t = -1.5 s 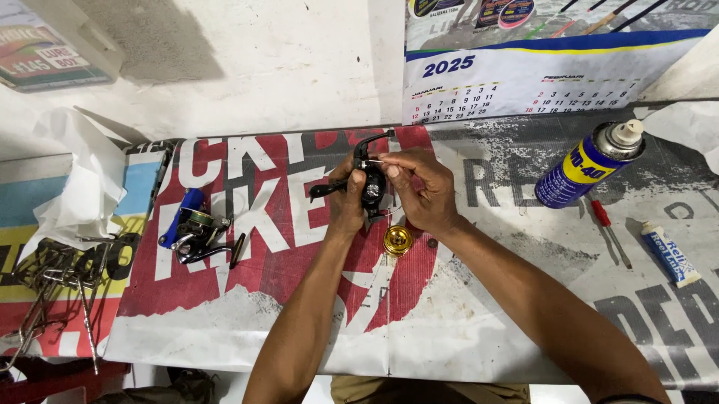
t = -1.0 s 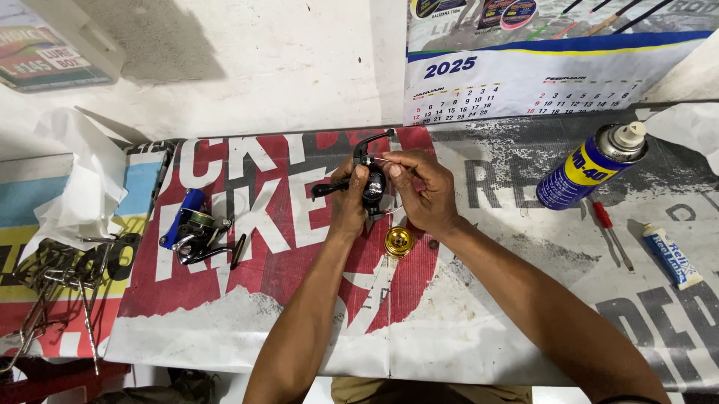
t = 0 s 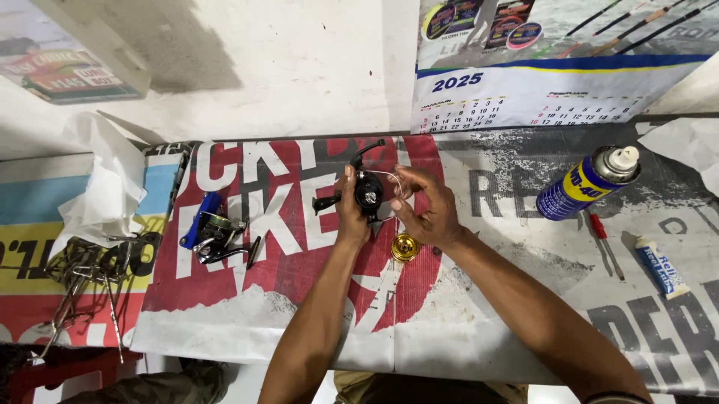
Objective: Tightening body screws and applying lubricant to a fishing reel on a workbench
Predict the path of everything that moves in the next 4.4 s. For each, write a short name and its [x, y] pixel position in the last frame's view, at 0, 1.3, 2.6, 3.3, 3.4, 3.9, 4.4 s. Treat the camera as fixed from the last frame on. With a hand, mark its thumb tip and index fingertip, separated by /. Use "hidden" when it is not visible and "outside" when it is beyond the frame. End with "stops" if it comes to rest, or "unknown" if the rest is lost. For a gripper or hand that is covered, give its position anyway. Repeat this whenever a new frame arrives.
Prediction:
left hand: [351, 170]/[366, 174] [363, 181]/[354, 164] [365, 168]/[369, 187] [358, 172]/[363, 165] [354, 166]/[365, 171] [347, 168]/[358, 175] [367, 168]/[372, 181]
right hand: [394, 199]/[398, 167] [372, 221]/[369, 196] [381, 236]/[374, 193] [380, 231]/[376, 203] [377, 230]/[373, 203] [379, 224]/[375, 199] [378, 243]/[371, 195]

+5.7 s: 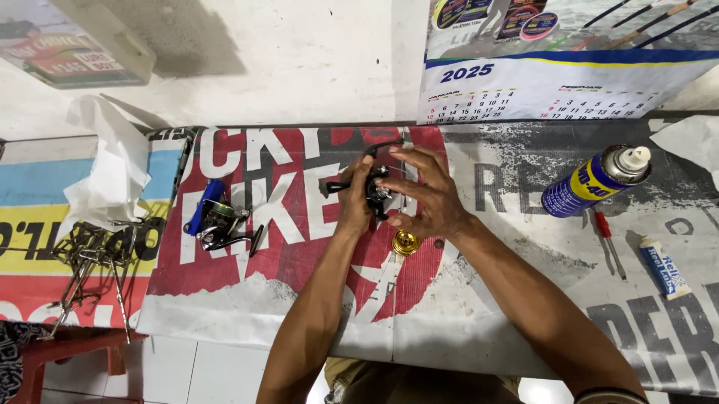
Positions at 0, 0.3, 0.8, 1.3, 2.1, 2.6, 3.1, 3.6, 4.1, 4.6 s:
left hand: [376, 152]/[385, 166] [353, 164]/[361, 163] [345, 162]/[357, 169] [353, 164]/[364, 167] [363, 155]/[372, 172] [365, 159]/[374, 175] [367, 158]/[376, 168] [374, 158]/[379, 153] [372, 162]/[380, 161] [367, 164]/[376, 161]
right hand: [388, 224]/[379, 183] [381, 219]/[379, 188] [370, 223]/[365, 192] [384, 207]/[381, 185] [385, 190]/[382, 180] [386, 191]/[384, 183] [385, 191]/[382, 182] [380, 199]/[378, 189] stops

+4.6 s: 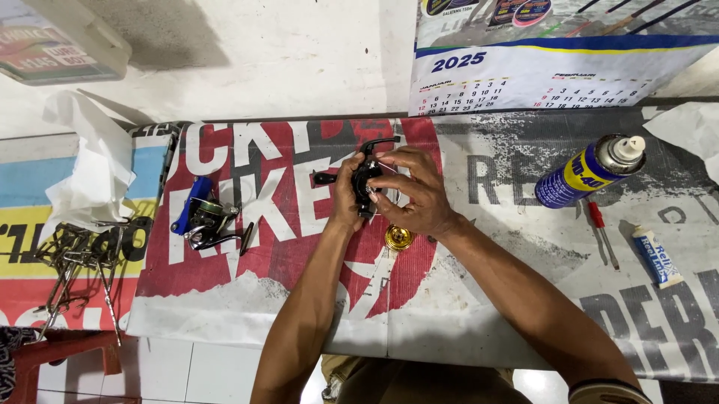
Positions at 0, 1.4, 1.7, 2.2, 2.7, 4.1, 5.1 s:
left hand: [358, 159]/[367, 156] [356, 159]/[363, 156] [354, 155]/[358, 165] [346, 160]/[356, 158] [344, 158]/[354, 164] [344, 153]/[352, 171] [340, 151]/[349, 162]
right hand: [375, 193]/[371, 185] [410, 188]/[392, 166] [504, 155]/[437, 161] [624, 124]/[539, 136] [714, 143]/[599, 133] [443, 118]/[433, 146] [442, 119]/[434, 146]

